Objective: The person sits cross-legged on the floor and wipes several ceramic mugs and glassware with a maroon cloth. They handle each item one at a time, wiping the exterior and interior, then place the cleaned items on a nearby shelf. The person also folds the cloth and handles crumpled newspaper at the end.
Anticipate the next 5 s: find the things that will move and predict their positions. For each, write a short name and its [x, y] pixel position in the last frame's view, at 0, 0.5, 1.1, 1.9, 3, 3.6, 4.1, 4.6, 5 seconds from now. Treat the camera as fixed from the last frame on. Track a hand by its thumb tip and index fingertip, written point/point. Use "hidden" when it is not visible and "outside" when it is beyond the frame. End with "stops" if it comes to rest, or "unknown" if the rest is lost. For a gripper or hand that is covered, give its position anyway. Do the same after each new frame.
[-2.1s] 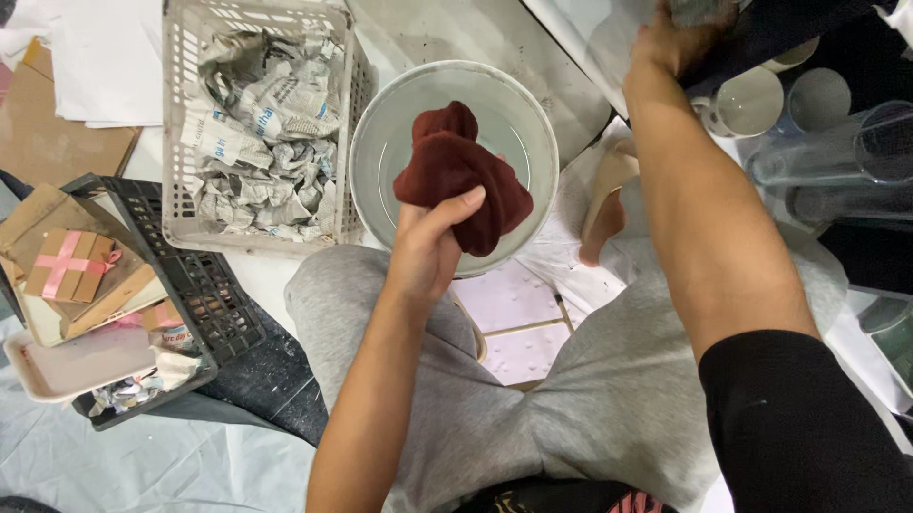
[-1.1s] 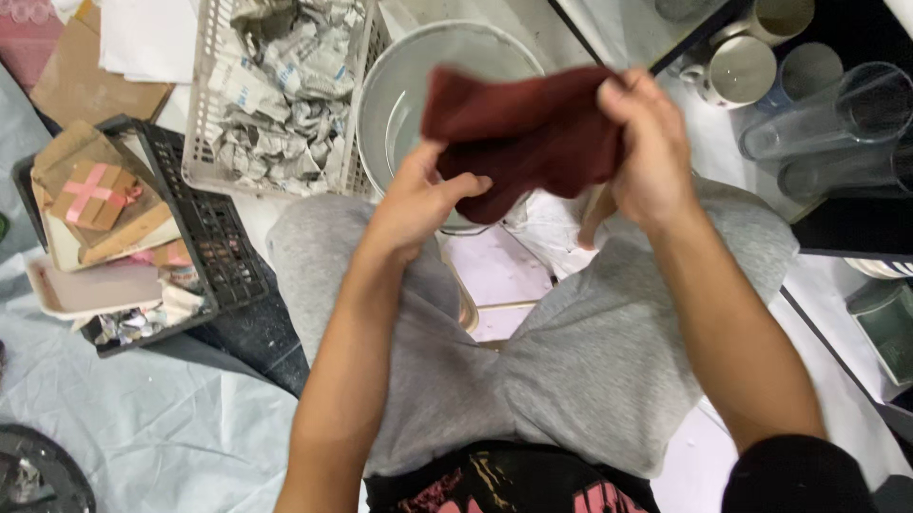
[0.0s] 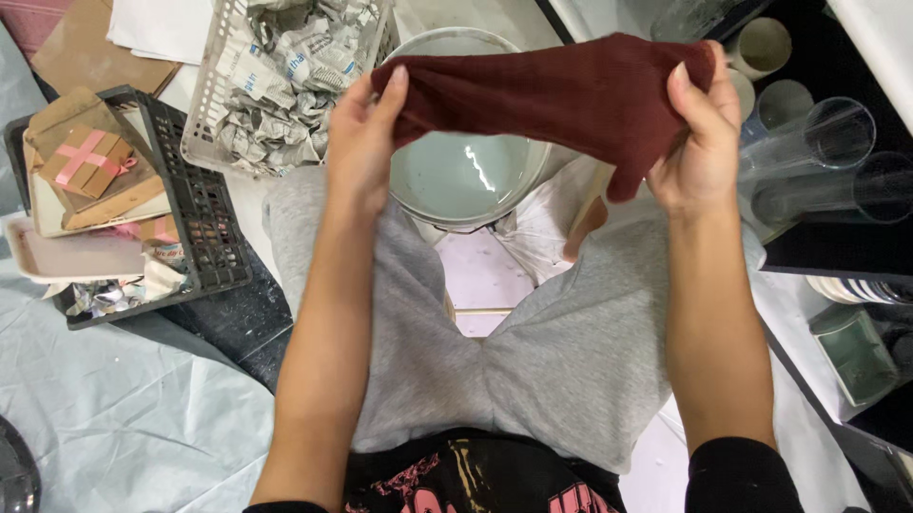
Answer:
maroon cloth: [549, 100] [572, 113] [521, 103] [521, 138] [470, 146] [384, 172] [381, 176] [391, 175] [393, 180]
left hand: [400, 84]/[412, 79] [443, 81]/[467, 85] [417, 122]/[404, 82] [410, 94]/[426, 95] [442, 111]/[441, 77] [357, 169]/[331, 120] [393, 189]/[372, 168] [402, 174]/[372, 164] [400, 179]/[366, 135]
right hand: [681, 70]/[681, 65] [687, 61]/[661, 35] [637, 71]/[664, 38] [627, 66]/[626, 67] [512, 128]/[498, 127] [429, 180]/[432, 127] [411, 198]/[406, 178] [423, 213]/[425, 204] [430, 219]/[430, 212]

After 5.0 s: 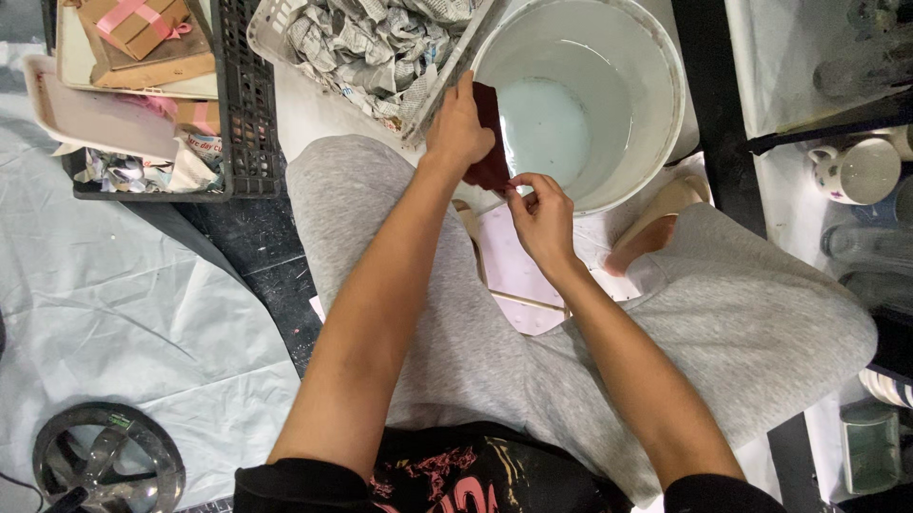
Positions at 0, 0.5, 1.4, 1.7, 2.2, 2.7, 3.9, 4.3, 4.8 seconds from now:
maroon cloth: [488, 135] [459, 95] [389, 140] stops
crumpled newspaper sheet with blue print: [442, 10] [442, 10] [442, 10] [442, 10] outside outside [726, 438] outside outside
left hand: [482, 130]/[463, 66] [438, 73]/[418, 61] [369, 125]/[351, 108] [373, 95]/[354, 67] [436, 58]/[432, 55] [423, 10]/outside [521, 279]/[554, 255] [533, 423]/[532, 342] [485, 431]/[492, 392]
right hand: [511, 191]/[512, 183] [502, 137]/[500, 130] [450, 155]/[442, 133] [454, 170]/[434, 136] [474, 144]/[444, 103] [474, 145]/[434, 108] [679, 398]/[709, 398] [645, 483]/[672, 491] outside/[629, 510]

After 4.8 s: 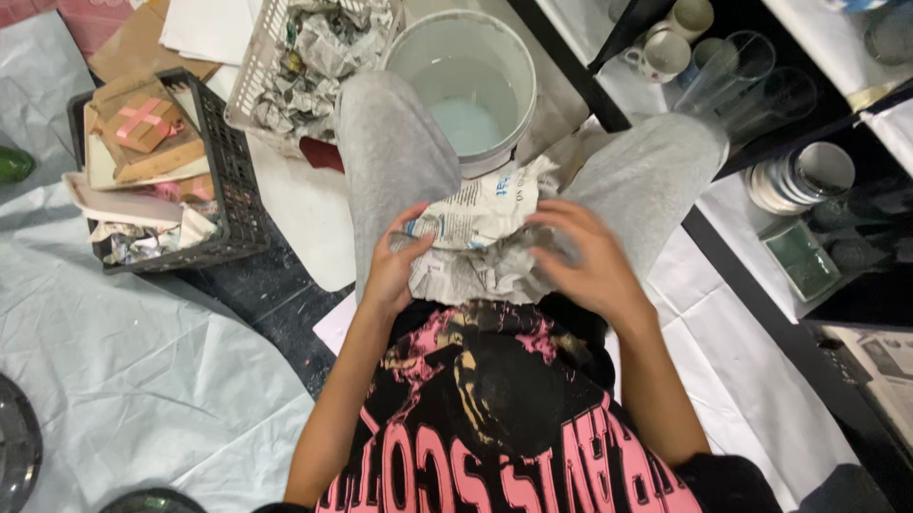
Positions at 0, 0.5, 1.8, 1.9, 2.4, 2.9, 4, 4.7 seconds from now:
crumpled newspaper sheet with blue print: [478, 235] [455, 233] [392, 201] [388, 199] [421, 196] [428, 202] [415, 190] [428, 189]
left hand: [431, 233]/[428, 204] [401, 247]/[384, 209] [385, 256]/[344, 209] [384, 265]/[338, 209] [365, 250]/[362, 202] [385, 248]/[391, 186] [405, 237]/[398, 201] [400, 212]/[400, 204]
right hand: [547, 252]/[544, 216] [507, 242]/[505, 225] [467, 229]/[473, 196] [454, 224]/[467, 196] [457, 173]/[472, 184] [480, 159]/[464, 174] [477, 175]/[474, 158] [530, 147]/[496, 148]

